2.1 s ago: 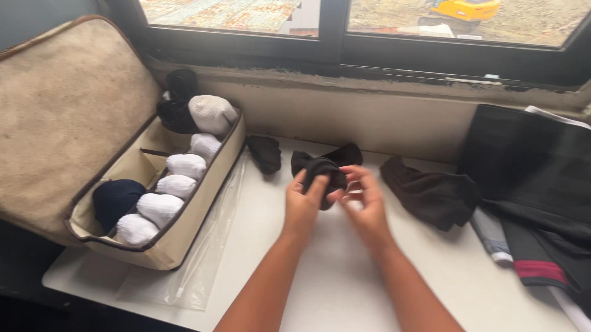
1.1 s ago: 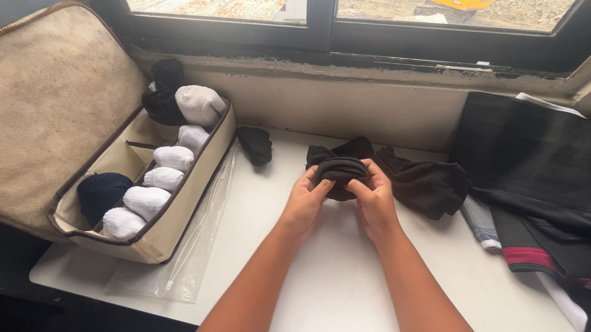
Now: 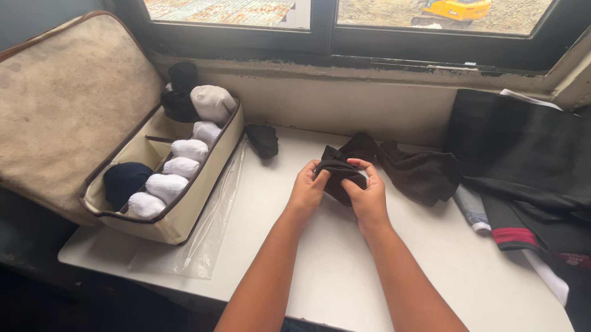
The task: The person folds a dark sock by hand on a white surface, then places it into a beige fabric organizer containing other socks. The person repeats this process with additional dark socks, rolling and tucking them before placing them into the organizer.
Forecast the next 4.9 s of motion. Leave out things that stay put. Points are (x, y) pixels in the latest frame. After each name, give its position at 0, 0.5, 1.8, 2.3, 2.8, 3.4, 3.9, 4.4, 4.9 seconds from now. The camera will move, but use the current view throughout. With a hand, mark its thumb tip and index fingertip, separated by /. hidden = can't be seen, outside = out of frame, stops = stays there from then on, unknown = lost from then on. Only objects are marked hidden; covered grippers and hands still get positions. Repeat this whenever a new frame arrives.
long black sock: (340, 172) (340, 176) (333, 184) (344, 182) (341, 179) (336, 180) (339, 180) (338, 178) (331, 179)
left hand: (330, 170)/(332, 169) (337, 183)/(323, 169) (333, 174)/(337, 174) (334, 175)/(345, 182) (350, 194)/(347, 179) (329, 179)/(323, 174) (329, 175)/(331, 171) (347, 190)/(351, 179) (319, 179)/(319, 165)
right hand: (342, 179)/(347, 161) (345, 182)/(350, 160) (347, 183)/(345, 157) (350, 195)/(352, 152) (354, 184)/(347, 167) (343, 184)/(343, 157) (354, 194)/(343, 150) (346, 181)/(346, 167) (339, 195)/(330, 175)

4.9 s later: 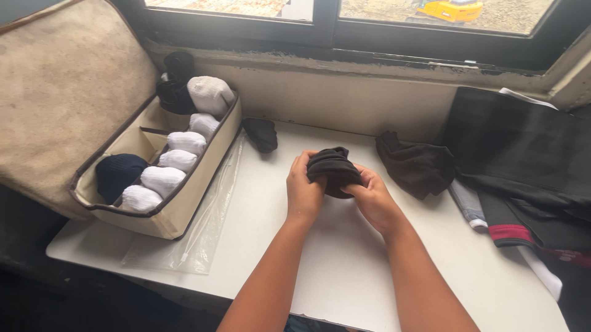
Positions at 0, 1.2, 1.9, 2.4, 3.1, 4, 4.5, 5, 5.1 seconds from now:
long black sock: (333, 172) (350, 181) (346, 181) (349, 177) (355, 171) (356, 171) (345, 171) (352, 177) (350, 174)
left hand: (322, 172)/(322, 157) (353, 179)/(353, 175) (345, 165)/(338, 165) (345, 164)/(342, 168) (354, 167)/(344, 164) (353, 170)/(350, 165) (345, 178)/(333, 161) (339, 175)/(337, 164) (340, 172)/(339, 163)
right hand: (341, 188)/(332, 167) (355, 183)/(348, 180) (356, 192)/(343, 184) (353, 190)/(346, 175) (367, 172)/(359, 158) (364, 164)/(359, 158) (357, 177)/(348, 171) (368, 191)/(347, 155) (368, 190)/(352, 150)

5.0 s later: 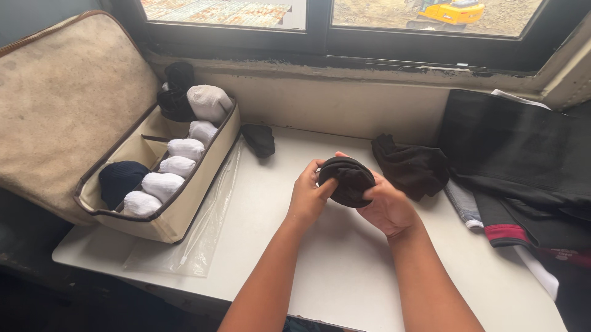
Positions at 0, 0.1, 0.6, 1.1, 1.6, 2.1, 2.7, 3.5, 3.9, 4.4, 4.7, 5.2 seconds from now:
long black sock: (346, 181) (344, 178) (352, 181) (344, 182) (354, 187) (350, 183) (334, 193) (343, 212) (370, 190) (359, 181) (349, 198) (360, 187)
left hand: (334, 179)/(333, 169) (335, 177)/(335, 167) (356, 195)/(346, 168) (332, 186)/(329, 164) (347, 193)/(348, 181) (346, 185)/(339, 167) (334, 181)/(328, 165) (345, 199)/(339, 181) (352, 185)/(355, 163) (328, 166)/(327, 176) (327, 164)/(329, 170) (333, 172)/(333, 176)
right hand: (360, 194)/(341, 159) (360, 194)/(346, 155) (359, 180)/(354, 172) (347, 193)/(341, 185) (366, 198)/(357, 185) (357, 186)/(348, 172) (346, 215)/(333, 201) (357, 228)/(340, 203) (378, 198)/(357, 180) (357, 188)/(351, 174) (346, 208)/(340, 197) (362, 189)/(354, 177)

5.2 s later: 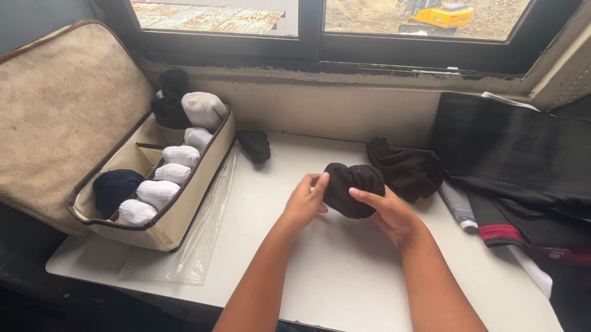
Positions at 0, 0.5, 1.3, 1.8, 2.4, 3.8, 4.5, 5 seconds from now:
long black sock: (353, 189) (326, 174) (356, 199) (365, 220) (349, 226) (346, 230) (348, 235) (360, 239)
left hand: (326, 175)/(327, 179) (247, 160)/(253, 160) (325, 192)/(325, 177) (310, 210)/(310, 189) (302, 211)/(301, 192) (441, 257)/(448, 215) (445, 258)/(444, 208) (306, 243)/(309, 228)
right hand: (355, 191)/(347, 179) (386, 165)/(378, 164) (462, 185)/(460, 176) (488, 221)/(500, 216) (445, 233)/(456, 236) (487, 224)/(473, 229) (494, 243)/(508, 206) (500, 228)/(487, 215)

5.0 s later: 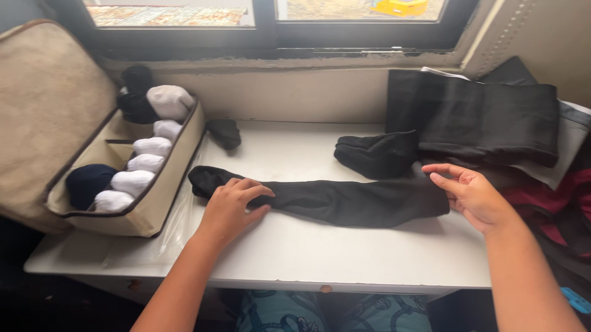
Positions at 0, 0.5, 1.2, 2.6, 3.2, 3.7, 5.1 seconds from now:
long black sock: (319, 201) (337, 171) (312, 191) (315, 216) (316, 222) (308, 217) (320, 225)
left hand: (271, 210)/(272, 197) (258, 137)/(253, 144) (243, 178)/(249, 186) (256, 209)/(248, 191) (258, 210)/(250, 205) (228, 191)/(221, 200) (246, 219)/(250, 212)
right hand: (432, 177)/(423, 168) (480, 131)/(477, 125) (435, 175)/(428, 156) (395, 217)/(403, 197) (325, 219)/(316, 205) (272, 237)/(259, 228) (271, 214)/(266, 208)

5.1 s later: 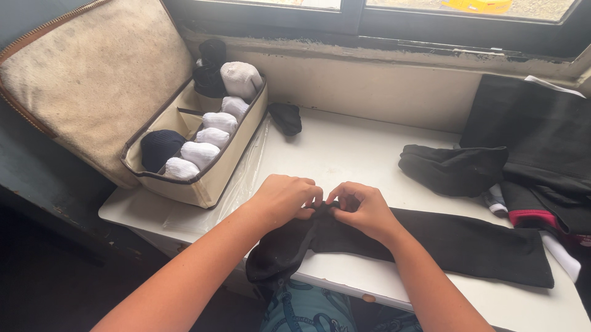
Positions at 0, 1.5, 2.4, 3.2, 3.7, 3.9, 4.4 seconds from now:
long black sock: (388, 236) (372, 226) (375, 212) (371, 232) (371, 232) (371, 232) (386, 234)
left hand: (307, 212)/(312, 206) (319, 185)/(309, 178) (292, 193)/(295, 202) (335, 222)/(344, 195) (288, 170)/(297, 161) (274, 141)/(277, 137) (277, 155)/(270, 152)
right hand: (334, 213)/(329, 205) (360, 233)/(369, 196) (514, 262)/(479, 239) (465, 234)/(466, 204) (329, 192)/(324, 182) (273, 192)/(266, 185) (295, 212)/(282, 183)

